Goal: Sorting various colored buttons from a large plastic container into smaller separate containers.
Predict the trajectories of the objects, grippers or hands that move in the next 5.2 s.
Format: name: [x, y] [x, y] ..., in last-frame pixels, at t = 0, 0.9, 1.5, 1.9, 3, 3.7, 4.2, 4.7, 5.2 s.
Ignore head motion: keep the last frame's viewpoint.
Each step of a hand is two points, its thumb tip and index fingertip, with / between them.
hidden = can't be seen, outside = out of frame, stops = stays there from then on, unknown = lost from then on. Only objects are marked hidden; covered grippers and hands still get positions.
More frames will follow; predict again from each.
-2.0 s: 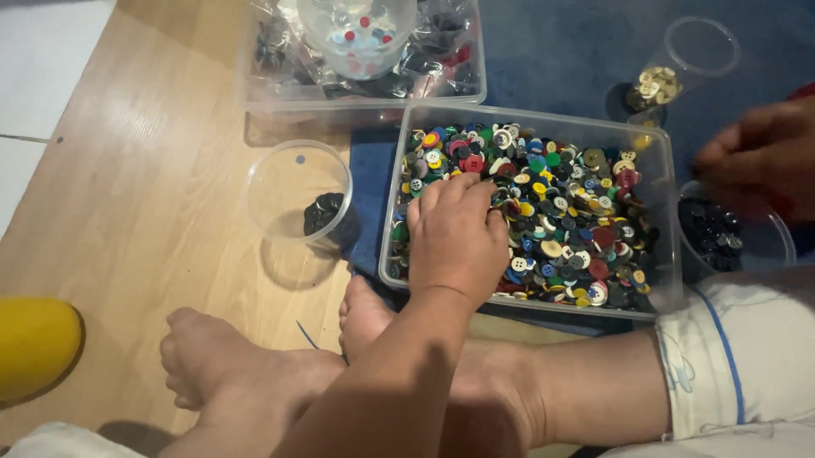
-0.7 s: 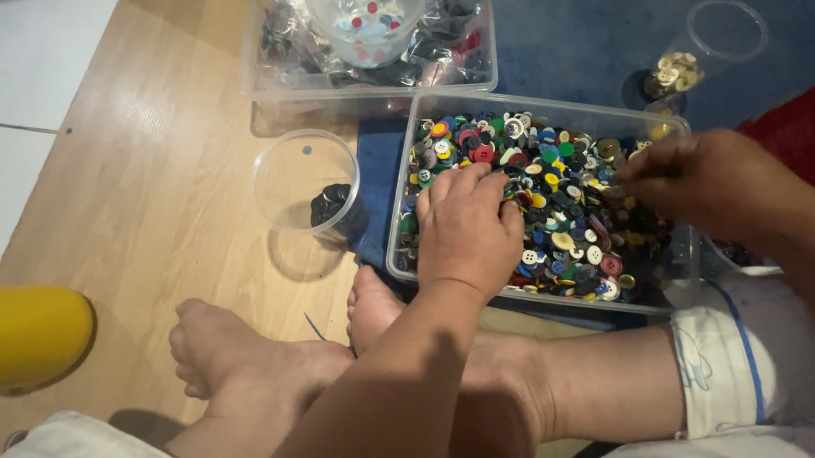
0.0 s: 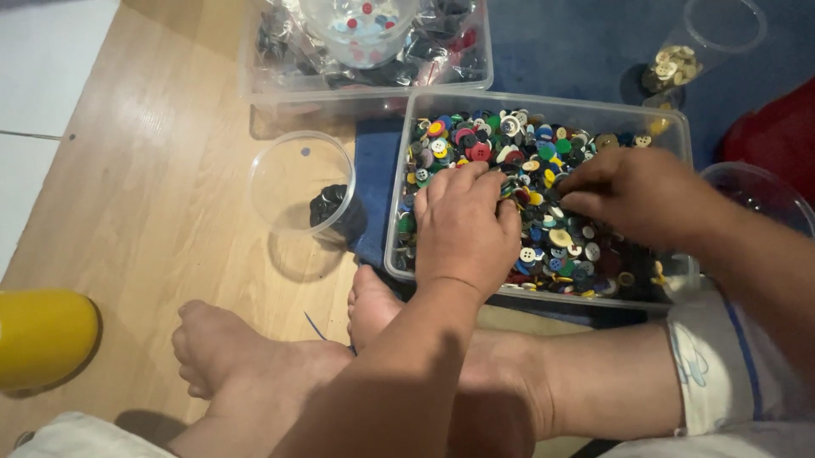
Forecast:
small dark button: hidden hidden hidden [598, 205] [605, 146] hidden hidden hidden hidden
left hand: [506, 209]/[502, 183] [509, 207]/[503, 183] [508, 208]/[500, 182] [508, 209]/[500, 182] [513, 209]/[504, 185] [515, 206]/[505, 182] [518, 207]/[506, 182] [504, 205]/[497, 155] [506, 206]/[496, 167]
right hand: [574, 205]/[567, 192] [734, 178]/[732, 177] [610, 220]/[591, 195] [622, 212]/[602, 201] [639, 137]/[614, 140] [674, 166]/[660, 162] [598, 186]/[589, 165] [543, 219]/[506, 170] [644, 192]/[643, 197]

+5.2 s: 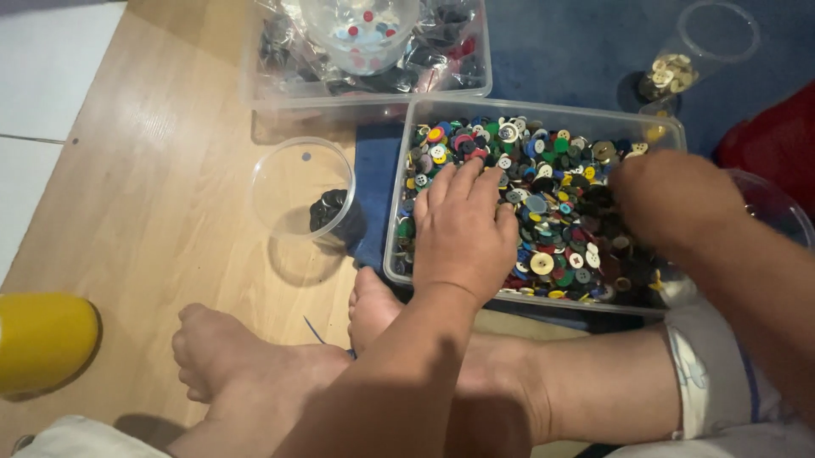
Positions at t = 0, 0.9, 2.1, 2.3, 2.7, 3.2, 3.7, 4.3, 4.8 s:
left hand: [503, 213]/[493, 174] [513, 211]/[496, 176] [513, 210]/[497, 181] [512, 211]/[497, 181] [516, 211]/[500, 183] [518, 214]/[498, 182] [519, 211]/[498, 182] [520, 208]/[499, 183] [536, 228]/[500, 180]
right hand: [638, 200]/[637, 205] [706, 204]/[697, 191] [652, 184]/[641, 185] [671, 172]/[652, 186] [732, 199]/[745, 199] [639, 263]/[623, 221] [609, 190]/[602, 190] [725, 191]/[728, 193] [616, 247]/[603, 214]

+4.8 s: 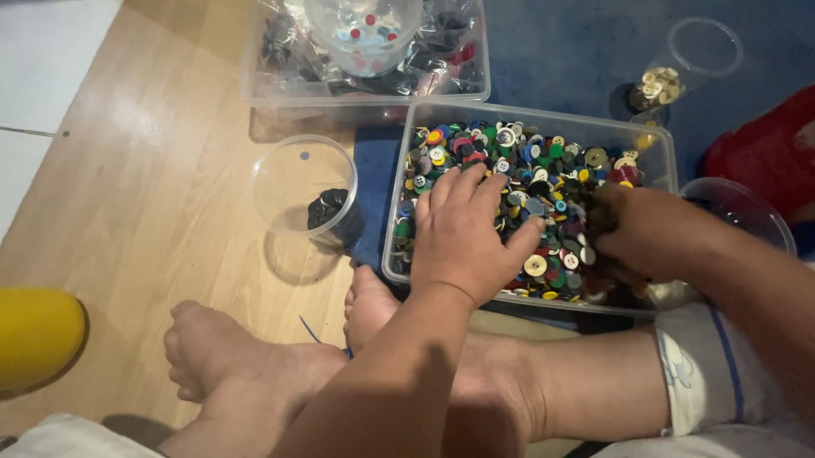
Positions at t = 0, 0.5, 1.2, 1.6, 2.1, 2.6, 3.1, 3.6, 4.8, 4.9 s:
left hand: [535, 227]/[500, 180] [512, 235]/[497, 174] [518, 227]/[498, 174] stops
right hand: [612, 248]/[598, 216] [550, 239]/[518, 172] [607, 215]/[595, 184] [623, 183]/[598, 171] [617, 167]/[613, 151] [598, 161]/[598, 154] [645, 151]/[651, 159] [679, 162]/[682, 154] unknown

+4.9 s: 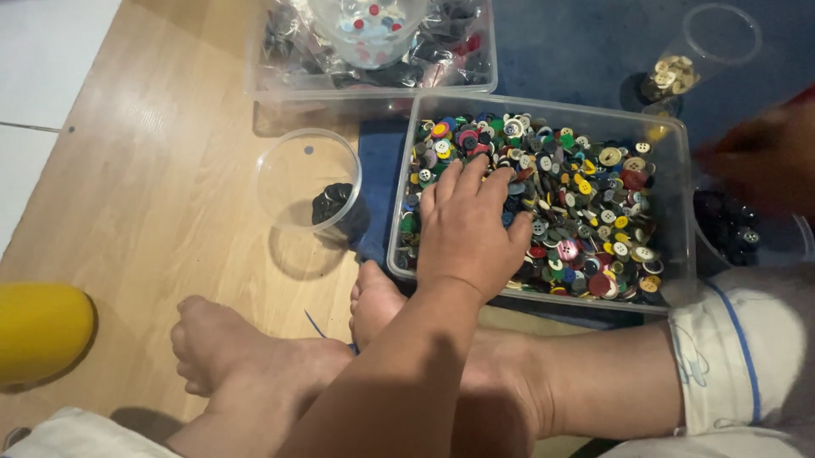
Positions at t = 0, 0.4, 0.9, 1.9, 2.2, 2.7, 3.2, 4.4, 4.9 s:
left hand: [521, 216]/[505, 173] [522, 217]/[504, 172] [521, 217]/[502, 171] [495, 201]/[497, 140] [514, 218]/[499, 160] [519, 219]/[501, 159] [513, 219]/[498, 150] [483, 212]/[475, 173] [529, 168]/[527, 157]
right hand: [671, 169]/[664, 154] [617, 179]/[611, 173] [646, 154]/[630, 162] [525, 214]/[497, 162] [579, 200]/[599, 175] [588, 195]/[604, 159] [536, 194]/[541, 135] [581, 196]/[580, 182] [594, 156]/[578, 155]

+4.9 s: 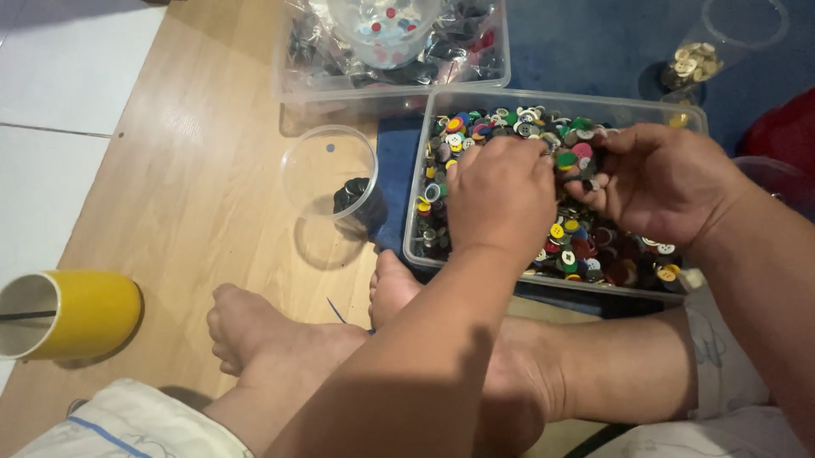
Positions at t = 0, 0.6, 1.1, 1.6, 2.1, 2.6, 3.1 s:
handful of mixed buttons: [577, 165] [579, 149] hidden hidden hidden hidden hidden
small dark button: hidden hidden hidden hidden hidden [573, 179] [592, 172]
left hand: [545, 158]/[544, 147] [562, 141]/[562, 128] [532, 180]/[538, 180] [518, 193]/[521, 198] [517, 204]/[521, 206] [534, 190]/[534, 197] [574, 170]/[566, 195]
right hand: [615, 143]/[598, 144] [614, 139]/[574, 127] [646, 156]/[644, 147] [593, 205]/[584, 192] [602, 190]/[594, 182] [587, 169]/[585, 179] [606, 163]/[586, 167]

